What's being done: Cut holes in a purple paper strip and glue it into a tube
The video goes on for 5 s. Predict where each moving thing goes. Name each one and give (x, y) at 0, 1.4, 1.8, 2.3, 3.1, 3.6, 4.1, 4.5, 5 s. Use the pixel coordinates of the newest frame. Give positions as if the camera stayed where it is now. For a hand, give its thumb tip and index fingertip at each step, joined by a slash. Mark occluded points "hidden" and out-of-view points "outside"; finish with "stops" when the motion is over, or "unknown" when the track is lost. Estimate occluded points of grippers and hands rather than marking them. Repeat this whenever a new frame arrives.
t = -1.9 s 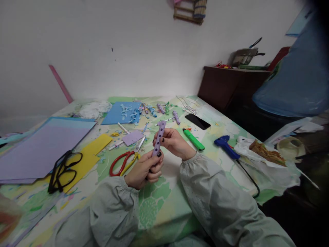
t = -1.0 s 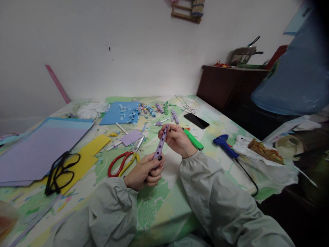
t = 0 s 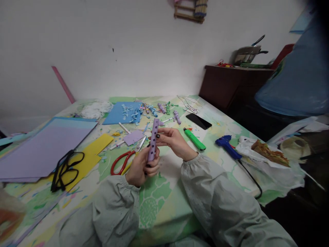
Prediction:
purple paper tube with black dots: (153, 142) (156, 150) (158, 150) (161, 153) (159, 159) (160, 148) (162, 157) (163, 171) (165, 175)
left hand: (156, 145)/(156, 157) (160, 153)/(164, 156) (164, 155)/(163, 160) (167, 161)/(163, 165) (160, 156)/(167, 163) (155, 150)/(158, 143) (163, 151)/(164, 149) (169, 167)/(169, 169) (171, 174)/(170, 176)
right hand: (156, 137)/(152, 133) (156, 140)/(153, 139) (158, 142)/(154, 140) (162, 143)/(159, 141) (168, 141)/(169, 138) (168, 148)/(174, 149) (164, 172)/(165, 173) (175, 161)/(173, 154) (171, 152)/(171, 146)

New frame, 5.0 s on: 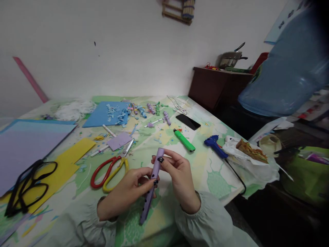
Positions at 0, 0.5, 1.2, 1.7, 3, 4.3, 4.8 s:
purple paper tube with black dots: (153, 183) (150, 179) (146, 177) (146, 178) (147, 182) (149, 178) (148, 178)
blue hot glue gun: (215, 145) (215, 145) (213, 142) (197, 148) (179, 161) (174, 180) (174, 187)
left hand: (160, 180)/(159, 182) (158, 176)/(156, 180) (152, 170)/(153, 172) (151, 171)/(153, 173) (152, 174)/(155, 178) (154, 178)/(157, 181) (153, 177)/(156, 179)
right hand: (160, 157)/(159, 150) (163, 154)/(162, 143) (208, 146)/(212, 142) (200, 161)/(201, 151) (177, 174)/(176, 170) (172, 189)/(178, 191) (173, 197)/(178, 197)

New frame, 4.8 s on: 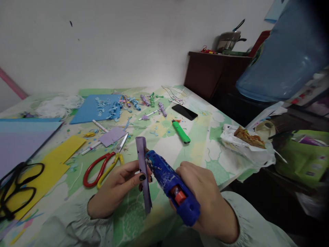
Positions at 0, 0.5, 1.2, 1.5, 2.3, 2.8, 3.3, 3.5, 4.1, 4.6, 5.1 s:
blue hot glue gun: (170, 184) (170, 185) (169, 189) (170, 196) (170, 204) (169, 206) (170, 207) (169, 202) (166, 174) (170, 192) (172, 209)
left hand: (148, 173)/(153, 174) (147, 175)/(153, 176) (147, 176)/(154, 174) (145, 175)/(151, 175) (145, 172)/(151, 169) (147, 171)/(150, 170) (146, 172)/(150, 170) (145, 172)/(151, 170) (147, 174)/(154, 174) (146, 173)/(152, 172) (145, 169)/(152, 163)
right hand: (171, 192)/(176, 192) (169, 194)/(170, 185) (173, 198)/(176, 197) (177, 212)/(175, 204) (172, 212)/(174, 210) (174, 211)/(177, 212) (170, 214)/(174, 211) (168, 209)/(174, 207) (166, 187)/(167, 179) (173, 200)/(176, 202) (172, 215)/(177, 218)

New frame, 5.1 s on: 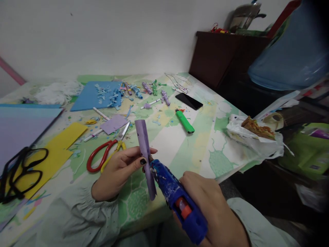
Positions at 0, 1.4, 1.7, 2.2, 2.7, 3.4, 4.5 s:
purple paper tube with black dots: (145, 158) (137, 149) (136, 147) (132, 144) (132, 144) (134, 145) (131, 144)
blue hot glue gun: (176, 196) (175, 210) (177, 212) (179, 215) (180, 214) (174, 210) (208, 160)
left hand: (148, 157)/(155, 151) (142, 147)/(145, 144) (141, 144)/(142, 140) (137, 140)/(137, 137) (135, 140)/(137, 135) (137, 142)/(140, 137) (133, 139)/(135, 135)
right hand: (177, 202)/(181, 205) (176, 213)/(183, 223) (179, 220)/(185, 226) (183, 220)/(186, 228) (180, 222)/(188, 230) (176, 212)/(181, 221) (206, 169)/(209, 165)

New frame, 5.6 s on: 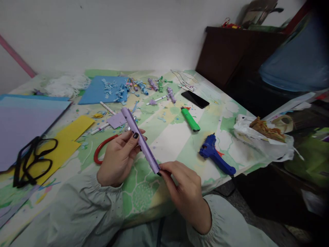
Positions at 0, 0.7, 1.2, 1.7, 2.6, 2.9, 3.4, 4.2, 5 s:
purple paper tube with black dots: (140, 140) (142, 141) (142, 142) (144, 141) (148, 144) (157, 164) (158, 152) (155, 148) (153, 146)
left hand: (143, 135)/(144, 132) (145, 136)/(145, 133) (146, 137)/(146, 134) (148, 139)/(147, 135) (150, 143)/(153, 141) (161, 158)/(164, 158) (162, 159)/(163, 160) (158, 157)/(157, 159) (158, 157)/(155, 147)
right hand: (163, 172)/(157, 171) (162, 174)/(158, 179) (160, 176)/(157, 179) (157, 173)/(153, 172) (157, 174)/(152, 160) (168, 140)/(162, 134) (158, 142)/(152, 131) (154, 143)/(155, 124) (152, 144)/(157, 123)

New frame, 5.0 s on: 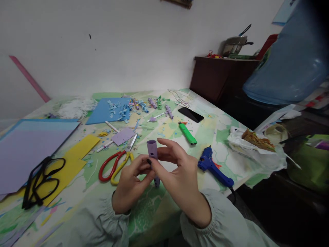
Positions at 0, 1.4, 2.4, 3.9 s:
purple paper tube with black dots: (154, 161) (144, 156) (142, 165) (147, 154)
left hand: (159, 171)/(156, 162) (147, 153)/(140, 150) (152, 166)/(146, 161) (128, 150)/(129, 144)
right hand: (153, 159)/(157, 141) (163, 168)/(162, 160) (175, 152)/(170, 152) (175, 158)/(172, 158)

